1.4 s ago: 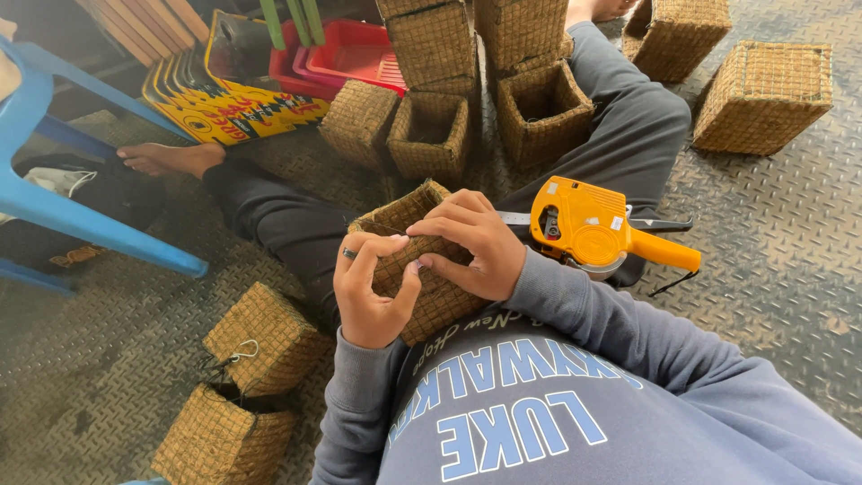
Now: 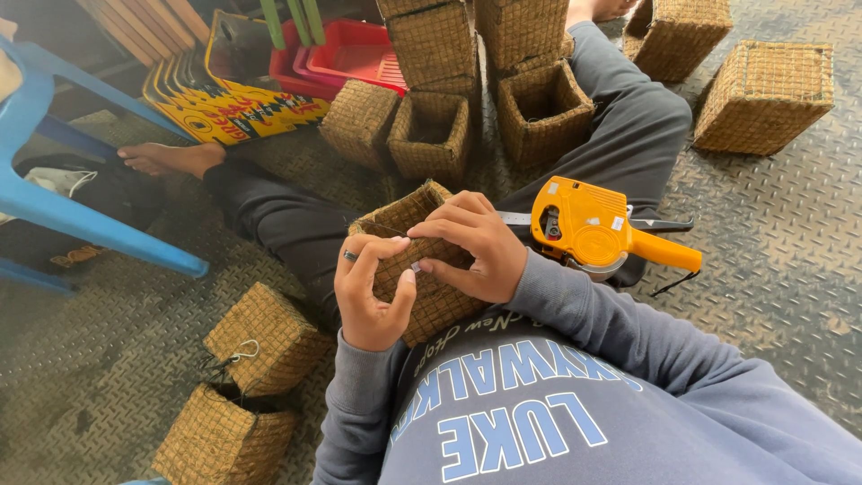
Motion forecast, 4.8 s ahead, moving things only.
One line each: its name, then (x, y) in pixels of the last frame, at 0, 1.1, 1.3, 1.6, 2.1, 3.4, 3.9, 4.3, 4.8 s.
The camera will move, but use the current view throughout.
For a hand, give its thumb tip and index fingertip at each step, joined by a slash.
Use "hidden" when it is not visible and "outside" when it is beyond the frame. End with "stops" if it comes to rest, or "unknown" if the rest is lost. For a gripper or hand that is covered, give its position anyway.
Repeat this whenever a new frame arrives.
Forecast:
square woven basket: (415, 263) (423, 260) (422, 257) (414, 250) (401, 263) hidden hidden hidden (708, 250)
square woven basket: (264, 339) (264, 339) (264, 339) (264, 339) (264, 339) (264, 339) (264, 339) (255, 323) (218, 299)
small white price sticker: (415, 267) (414, 275) (414, 276) (421, 273) (432, 268) hidden hidden hidden (722, 218)
left hand: (404, 267)/(407, 248) (408, 270)/(405, 254) (411, 265)/(406, 252) (410, 265)/(408, 244) (405, 266)/(403, 250) (321, 339)/(305, 324) (288, 332)/(275, 304) (233, 333)/(207, 350) (209, 307)/(180, 311)

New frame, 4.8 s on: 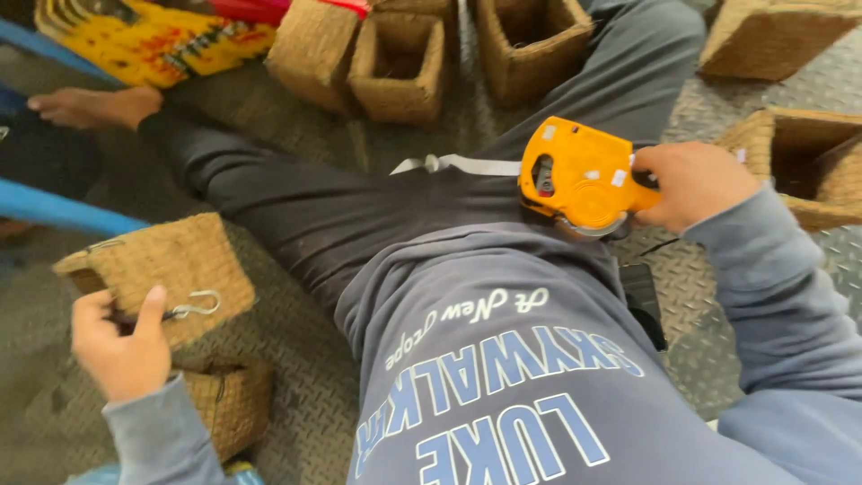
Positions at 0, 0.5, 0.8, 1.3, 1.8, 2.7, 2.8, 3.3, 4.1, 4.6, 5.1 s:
square woven basket: (164, 280) (310, 258) (306, 267) (312, 268) (323, 268) (310, 273) (311, 267) (309, 270) (315, 266) (318, 264) (321, 262)
orange price label gun: (585, 175) (564, 186) stops
small white price sticker: hidden hidden (486, 145) (506, 160) (432, 207) (313, 264) (333, 244) (332, 274) stops
left hand: (155, 291)/(120, 298) (320, 306)/(303, 278) (319, 303)/(306, 275) (276, 269)/(274, 257) (338, 298)/(309, 243) (286, 269)/(293, 237) (304, 269)/(317, 237) (294, 277)/(316, 241) (326, 277)/(322, 241) (332, 275)/(326, 243) (332, 272)/(327, 242)
right hand: (637, 219)/(634, 173) (612, 162)/(624, 114) (478, 159)/(479, 125) (512, 156)/(521, 148) (447, 211)/(447, 203) (322, 255)/(323, 261) (343, 236)/(347, 237) (336, 268)/(345, 250) (338, 265)/(355, 264) (346, 262)/(357, 264) (342, 261)/(361, 261)

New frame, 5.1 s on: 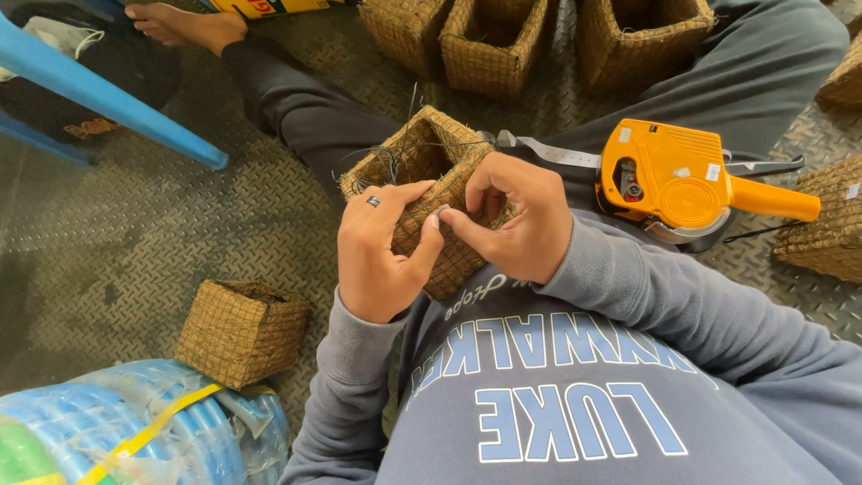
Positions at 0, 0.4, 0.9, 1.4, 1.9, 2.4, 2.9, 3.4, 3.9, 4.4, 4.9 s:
small white price sticker: (439, 212) (444, 213) (447, 215) (448, 219) (448, 220) (452, 219) (454, 221) (457, 220) (460, 222) stops
left hand: (433, 214)/(436, 182) (434, 218)/(439, 186) (439, 218)/(440, 190) (438, 219)/(442, 195) (439, 219)/(442, 194) (443, 221)/(446, 196) (438, 222)/(446, 197) (447, 226)/(447, 198) (451, 221)/(450, 199) stops
right hand: (446, 204)/(468, 207) (454, 191)/(463, 190) (451, 204)/(444, 190) (449, 208)/(450, 198) (448, 209)/(451, 197) (455, 208)/(453, 197) (460, 202)/(455, 197) (459, 208)/(456, 199) (460, 210)/(457, 198) (461, 214)/(454, 197) (477, 220)/(466, 203)

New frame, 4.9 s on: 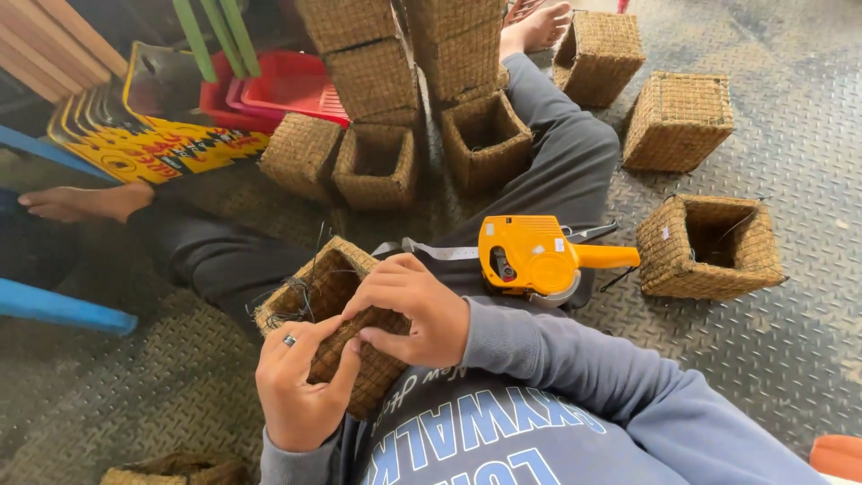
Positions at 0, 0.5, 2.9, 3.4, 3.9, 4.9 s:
square woven basket: (337, 323) (320, 322) (698, 198) hidden hidden (666, 217)
square woven basket: (175, 472) (175, 472) (175, 472) (175, 472) outside (274, 333)
small white price sticker: (325, 346) (343, 339) (719, 180) hidden hidden (689, 189)
left hand: (352, 338)/(343, 322) (345, 338)/(343, 318) (379, 358)/(365, 332) (126, 393)/(99, 396) (145, 439)/(119, 439) (205, 330)/(204, 296)
right hand: (363, 332)/(349, 320) (359, 333)/(344, 320) (674, 190)/(730, 174) unknown

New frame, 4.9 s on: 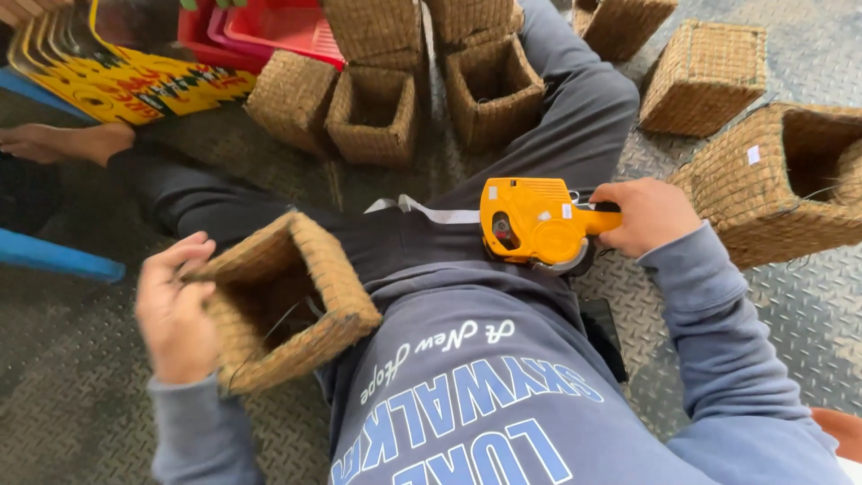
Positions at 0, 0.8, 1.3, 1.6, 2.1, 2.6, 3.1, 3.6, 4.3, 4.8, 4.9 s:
square woven basket: (276, 303) (275, 315) (276, 306) (317, 285) (303, 288) (307, 284) (302, 286) (315, 282) (322, 281) stops
orange price label gun: (536, 221) (515, 230) stops
small white price sticker: hidden (428, 161) (496, 192) (382, 273) (329, 295) (336, 294) (331, 299) (348, 288) stops
left hand: (199, 291)/(196, 254) (210, 313)/(241, 311) (296, 323)/(280, 293) (350, 301)/(323, 254) (339, 308)/(327, 264) (329, 297)/(329, 266) (327, 300)/(327, 271) (343, 292)/(336, 263) (343, 287)/(345, 269) stops
right hand: (600, 240)/(595, 197) (447, 164)/(434, 135) (497, 189)/(507, 169) (389, 277)/(380, 255) (361, 310)/(337, 269) (362, 304)/(338, 272) (330, 283)/(306, 262) (354, 275)/(334, 264) (355, 274)/(338, 265) stops

